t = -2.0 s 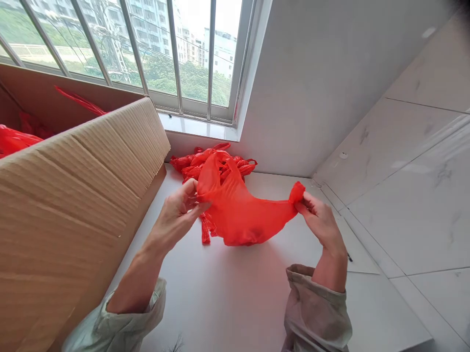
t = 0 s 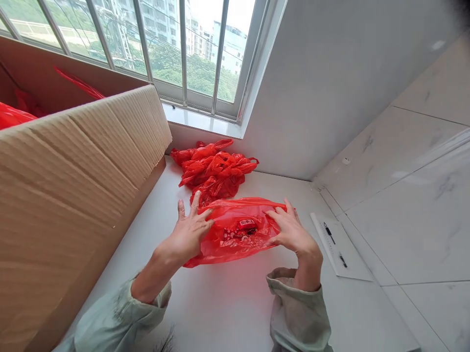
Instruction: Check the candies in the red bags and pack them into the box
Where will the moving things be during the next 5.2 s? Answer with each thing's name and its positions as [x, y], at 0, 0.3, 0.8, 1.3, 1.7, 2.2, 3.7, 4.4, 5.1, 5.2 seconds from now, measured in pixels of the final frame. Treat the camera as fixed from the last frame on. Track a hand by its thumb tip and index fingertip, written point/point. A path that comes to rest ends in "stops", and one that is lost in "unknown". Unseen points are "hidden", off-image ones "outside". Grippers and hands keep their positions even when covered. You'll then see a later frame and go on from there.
red plastic bag: [236, 232] [240, 240] [237, 242] [240, 245] stops
red candy with paw print: [229, 236] [229, 236] [229, 236] hidden hidden hidden hidden [233, 230] [237, 223] [239, 221]
left hand: [193, 247]/[213, 226] [217, 264]/[233, 240] [214, 265]/[224, 256] [223, 232]/[230, 246] [235, 245]/[240, 242] [236, 233]/[233, 236] [227, 234]/[236, 240] [225, 235]/[231, 234] [243, 228]/[243, 222] [245, 227]/[244, 222]
right hand: [266, 242]/[261, 214] [276, 241]/[268, 219] [265, 243]/[259, 225] unknown

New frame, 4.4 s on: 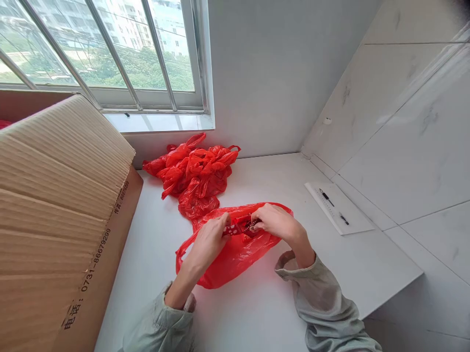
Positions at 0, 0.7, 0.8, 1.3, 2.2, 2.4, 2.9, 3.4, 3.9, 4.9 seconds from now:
red candy with paw print: [229, 229] [227, 223] [229, 221] [232, 223] [234, 222] [234, 226] [238, 225] [233, 221] [233, 222] [221, 239]
left hand: [222, 235]/[228, 233] [235, 226]/[234, 219] [236, 225]/[234, 220] [234, 217]/[234, 218] [238, 228]/[235, 234] [238, 232]/[230, 235] [235, 226]/[232, 236] [228, 214]/[228, 231] [232, 217]/[231, 225] [202, 228]/[221, 208]
right hand: [260, 227]/[260, 233] [237, 221]/[243, 229] [237, 220]/[243, 230] [237, 220]/[243, 230] [235, 231]/[236, 223] [237, 234]/[237, 224] [238, 236]/[241, 227] [236, 220]/[233, 220] [237, 224]/[235, 223] [243, 215]/[236, 216]

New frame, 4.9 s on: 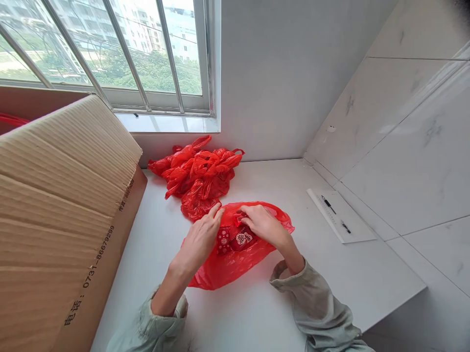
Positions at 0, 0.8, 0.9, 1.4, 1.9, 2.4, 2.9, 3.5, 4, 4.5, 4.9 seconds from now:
left hand: [204, 229]/[224, 210] [223, 213]/[230, 208] [228, 211]/[231, 208] [239, 220]/[238, 221] [238, 216]/[237, 218] [238, 218]/[233, 223] [235, 213]/[232, 222] [237, 221]/[233, 220] [238, 221]/[232, 221] [236, 221]/[232, 225] [230, 226]/[233, 225]
right hand: [245, 218]/[238, 219] [242, 224]/[240, 219] [242, 225]/[241, 218] [242, 223]/[243, 222] [240, 222]/[245, 223] [237, 217]/[241, 224] [239, 213]/[237, 218] [239, 217]/[236, 214] [243, 218]/[240, 210] [248, 215]/[242, 210] [254, 216]/[246, 214]

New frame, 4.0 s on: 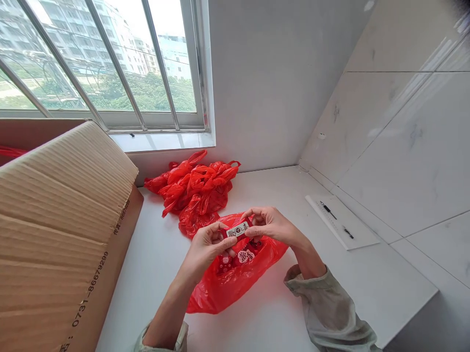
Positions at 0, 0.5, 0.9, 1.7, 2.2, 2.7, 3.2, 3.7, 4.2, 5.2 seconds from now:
dark maroon wrapped candy: [256, 243] [256, 243] [256, 243] [253, 239] [251, 237] [242, 236] [237, 230] [240, 232] [237, 231] [242, 228]
left hand: [240, 237]/[233, 237] [237, 237]/[234, 241] [232, 242]/[235, 241] [234, 260]/[255, 251] [240, 244]/[249, 228] [244, 239]/[234, 245] [236, 227]/[226, 238] [240, 230]/[238, 235] [236, 226]/[233, 233] [243, 234]/[228, 247]
right hand: [245, 233]/[241, 224] [250, 229]/[243, 224] [256, 229]/[247, 228] [261, 238]/[251, 240] [252, 240]/[238, 228] [248, 243]/[237, 236] [241, 229]/[238, 230] [242, 235]/[241, 232] [241, 220]/[243, 227] [253, 234]/[248, 222]

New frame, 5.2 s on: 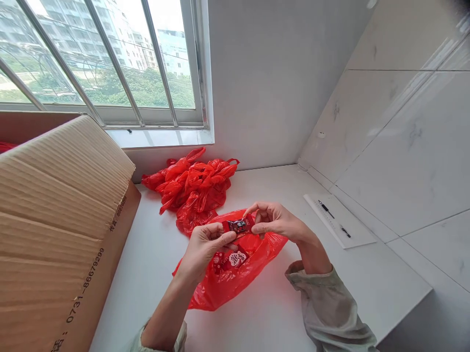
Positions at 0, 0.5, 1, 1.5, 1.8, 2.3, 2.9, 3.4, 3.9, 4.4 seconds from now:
dark maroon wrapped candy: [239, 226] [240, 229] [237, 225] [238, 228] [239, 236] [237, 234] [238, 238] [236, 232] stops
left hand: [240, 233]/[225, 246] [238, 229]/[238, 225] [233, 231]/[237, 227] [235, 234]/[238, 231] [234, 234]/[235, 233] [234, 230]/[232, 230] [236, 229]/[242, 236] [246, 237]/[235, 232] [244, 239]/[236, 235] [245, 240]/[242, 237]
right hand: [250, 232]/[245, 221] [250, 232]/[244, 222] [249, 219]/[252, 223] [244, 227]/[240, 229] [246, 233]/[246, 234] [242, 231]/[248, 235] [247, 234]/[245, 239] [239, 222]/[244, 229] stops

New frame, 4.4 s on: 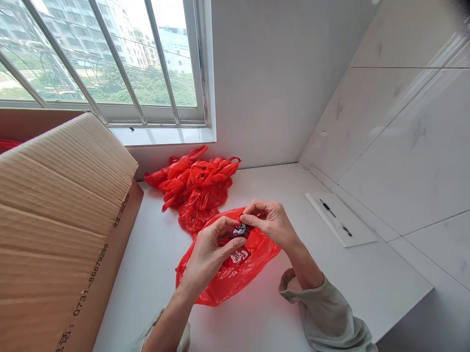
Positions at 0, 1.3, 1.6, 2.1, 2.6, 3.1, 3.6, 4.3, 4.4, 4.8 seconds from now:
red plastic bag: [232, 260] [229, 255] [231, 255] [238, 238] [237, 247] [221, 259] [227, 252] [245, 234] [246, 234] [242, 257]
red candy with white rectangular label: hidden [226, 232] [226, 232] [231, 230] [231, 230] hidden hidden [234, 223] hidden hidden
red candy with white heart label: [239, 256] [239, 256] [239, 256] [236, 250] [236, 247] hidden hidden hidden hidden hidden
left hand: [248, 237]/[244, 233] [182, 266]/[178, 269] [181, 249]/[167, 262] [194, 239]/[193, 233] [190, 261]/[191, 252] [146, 230]/[134, 229] unknown
right hand: [241, 217]/[245, 224] [269, 219]/[261, 206] [283, 219]/[274, 223] [287, 202]/[284, 189] [297, 230]/[287, 232] [327, 185]/[328, 185] [337, 186]/[337, 184] [292, 214]/[291, 215] [293, 212]/[293, 214] [278, 224]/[279, 216]

